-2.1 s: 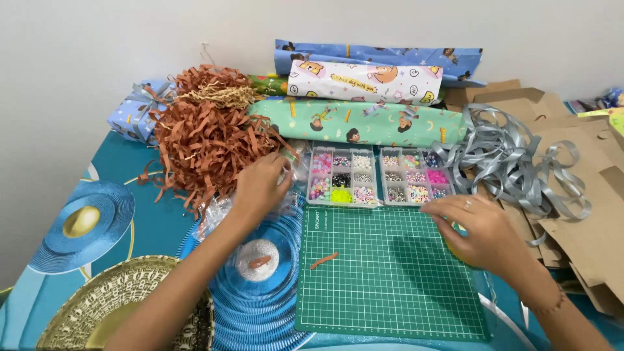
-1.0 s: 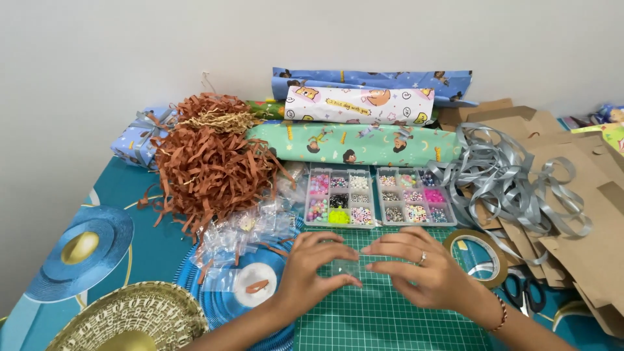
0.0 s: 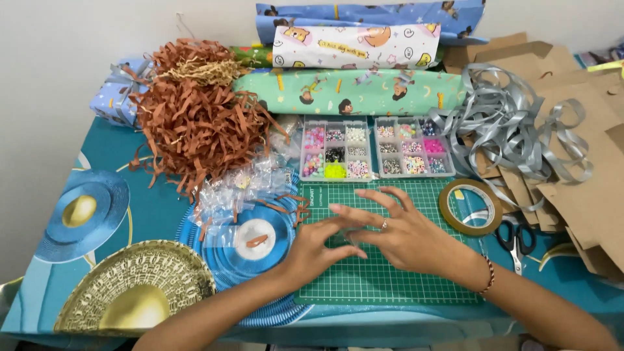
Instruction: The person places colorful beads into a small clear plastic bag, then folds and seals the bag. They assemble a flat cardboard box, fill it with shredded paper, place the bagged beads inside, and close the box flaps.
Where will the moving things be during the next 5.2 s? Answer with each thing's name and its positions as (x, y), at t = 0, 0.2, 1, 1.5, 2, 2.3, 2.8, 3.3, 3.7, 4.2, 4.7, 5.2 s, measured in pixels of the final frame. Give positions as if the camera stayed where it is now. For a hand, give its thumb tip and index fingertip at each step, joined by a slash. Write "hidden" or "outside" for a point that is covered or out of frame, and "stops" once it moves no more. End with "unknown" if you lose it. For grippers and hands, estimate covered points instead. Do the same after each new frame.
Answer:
small clear plastic bag (pastel beads): (349, 237) (351, 236) (348, 238) (353, 242) (359, 240) (359, 235) (352, 225) (344, 215) (340, 210) (335, 204) stops
pinch of pastel beads: hidden hidden hidden hidden hidden hidden hidden hidden (312, 152) (330, 196) stops
left hand: (362, 252)/(363, 224) (367, 253)/(366, 225) (361, 249)/(361, 226) (364, 263)/(362, 232) (367, 256)/(366, 231) (366, 252)/(366, 229) (356, 242)/(355, 213) (349, 229)/(345, 200) (345, 223)/(341, 198) (340, 215)/(331, 193) (338, 214)/(327, 190) (338, 214)/(327, 188)
right hand: (372, 235)/(349, 239) (363, 250)/(359, 243) (359, 250)/(342, 241) (365, 254)/(370, 250) (369, 246)/(370, 243) (371, 243)/(371, 242) (326, 168)/(320, 166) (314, 169)/(317, 165) (314, 158)/(308, 151) (334, 199)/(320, 195) stops

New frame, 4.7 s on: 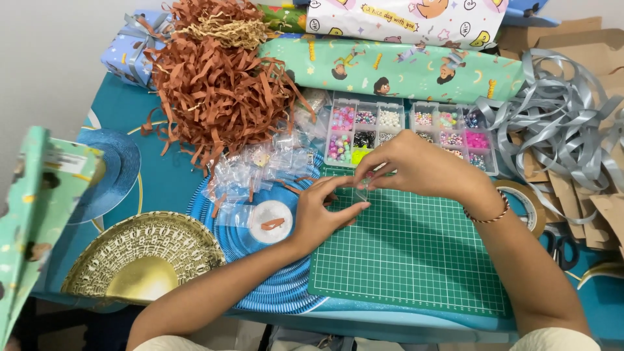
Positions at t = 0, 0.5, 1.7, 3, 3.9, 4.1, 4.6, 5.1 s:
small clear plastic bag (pastel beads): (361, 192) (360, 191) (342, 171) (332, 158) (352, 184) stops
pinch of pastel beads: (362, 185) (358, 185) hidden (342, 139) (356, 166) (355, 166) (359, 171) (356, 178)
left hand: (365, 207)/(356, 179) (364, 207)/(355, 177) (350, 180)/(341, 157) (341, 170)/(330, 145) (358, 194)/(351, 168) stops
right hand: (367, 190)/(350, 186) (366, 193)/(349, 185) (368, 161)/(361, 152) (346, 143)/(340, 135) (357, 179)/(348, 169) (356, 176)/(349, 165) (359, 182)/(353, 172) (363, 183)/(359, 172)

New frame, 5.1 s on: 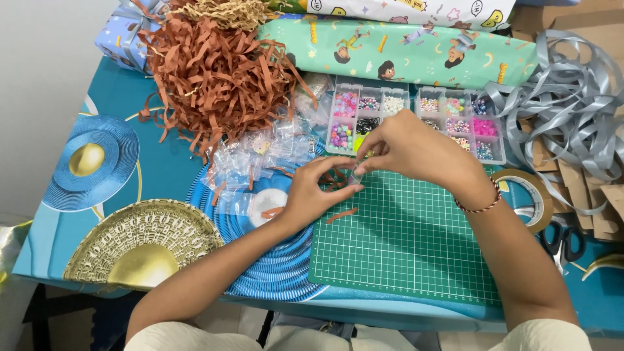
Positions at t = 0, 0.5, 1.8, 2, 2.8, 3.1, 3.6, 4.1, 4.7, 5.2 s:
small clear plastic bag (pastel beads): (354, 176) (353, 178) (355, 176) (355, 176) (351, 173) (338, 161) (324, 151) (328, 149) (338, 163) (331, 155)
mint green bead: hidden hidden hidden hidden (341, 236) (341, 236) (341, 236) (343, 199) (345, 154) hidden
left hand: (359, 187)/(354, 161) (357, 187)/(352, 162) (360, 188)/(353, 161) (360, 188)/(352, 161) (360, 185)/(352, 158) (344, 162)/(342, 138) (312, 136)/(333, 124) (316, 140)/(335, 122) (347, 170)/(348, 140) (343, 159)/(346, 139)
right hand: (364, 172)/(360, 160) (353, 164)/(354, 165) (355, 163)/(343, 166) (354, 163)/(346, 165) (355, 162)/(335, 155) (363, 207)/(357, 203) (358, 167)/(362, 173) (350, 233)/(349, 232) (356, 155)/(350, 149) (348, 148)/(340, 144)

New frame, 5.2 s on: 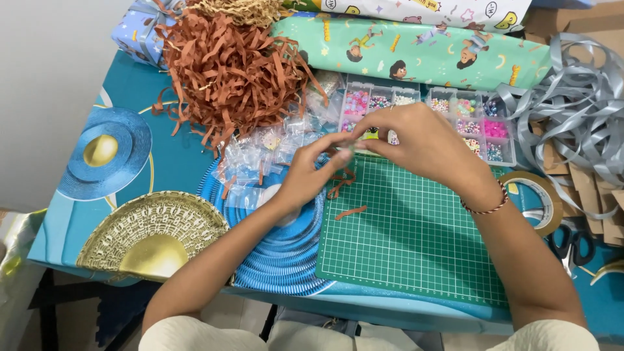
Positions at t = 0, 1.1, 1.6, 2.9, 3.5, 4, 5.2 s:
small clear plastic bag (pastel beads): (344, 151) (311, 216) (311, 216) hidden hidden hidden hidden
small clear plastic bag (letter beads): hidden hidden (280, 139) (367, 175) (366, 169) stops
left hand: (355, 156)/(358, 136) (264, 141)/(269, 127) (293, 136)/(287, 135) (373, 187)/(374, 162) (372, 180)/(369, 154) (372, 179)/(368, 154) (368, 181)/(364, 160)
right hand: (360, 145)/(352, 141) (376, 134)/(367, 134) (375, 136)/(367, 135) (382, 166)/(386, 188) (402, 150)/(401, 143) (401, 148)/(401, 138) (407, 140)/(407, 138)

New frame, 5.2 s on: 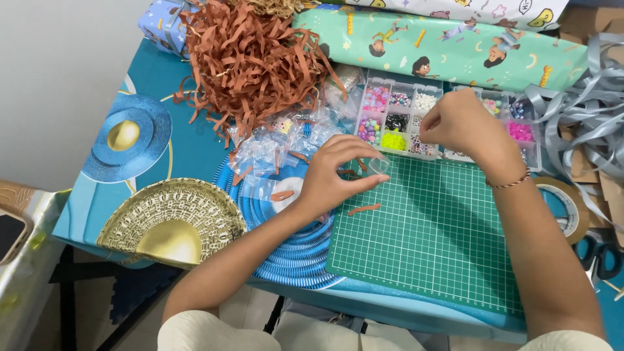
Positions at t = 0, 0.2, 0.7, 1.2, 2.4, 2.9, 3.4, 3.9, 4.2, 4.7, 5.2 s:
white letter bead: hidden (410, 134) (385, 164) hidden hidden hidden hidden hidden hidden hidden hidden
white letter bead: hidden hidden hidden hidden hidden hidden (410, 138) (391, 162) (386, 160) hidden hidden
right hand: (427, 139)/(427, 138) (410, 137)/(407, 135) (388, 171)/(378, 164) (396, 156)/(392, 150) (417, 146)/(423, 140) (416, 146)/(419, 137) (413, 146)/(411, 134) (397, 168)/(386, 162) (397, 168)/(387, 159) (465, 124)/(460, 133) (496, 152)/(512, 144)

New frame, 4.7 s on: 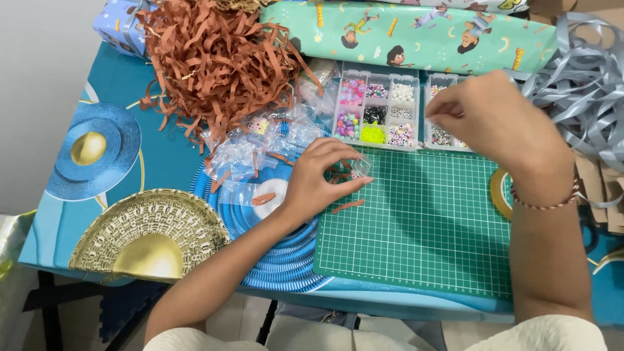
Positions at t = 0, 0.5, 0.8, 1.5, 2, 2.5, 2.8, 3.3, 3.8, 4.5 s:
small clear plastic bag (letter beads): (361, 169) (362, 170) (359, 169) (366, 177) (368, 180) stops
white cube letter bead: hidden hidden hidden hidden (428, 137) (378, 170) (375, 171) (373, 172) hidden hidden
left hand: (369, 181)/(363, 158) (370, 181)/(365, 159) (368, 180)/(363, 157) (373, 188)/(368, 165) (376, 192)/(371, 170) (376, 196)/(371, 173) (375, 198)/(371, 173) (374, 196)/(369, 173) (373, 196)/(375, 175) (376, 196)/(377, 176)
right hand: (440, 114)/(436, 124) (473, 138)/(489, 129) (475, 134)/(485, 134) (468, 136)/(475, 139) (429, 144)/(429, 135) (386, 177)/(374, 162) (385, 179)/(373, 167) (385, 177)/(367, 165) (490, 126)/(491, 129) (473, 139)/(485, 144)

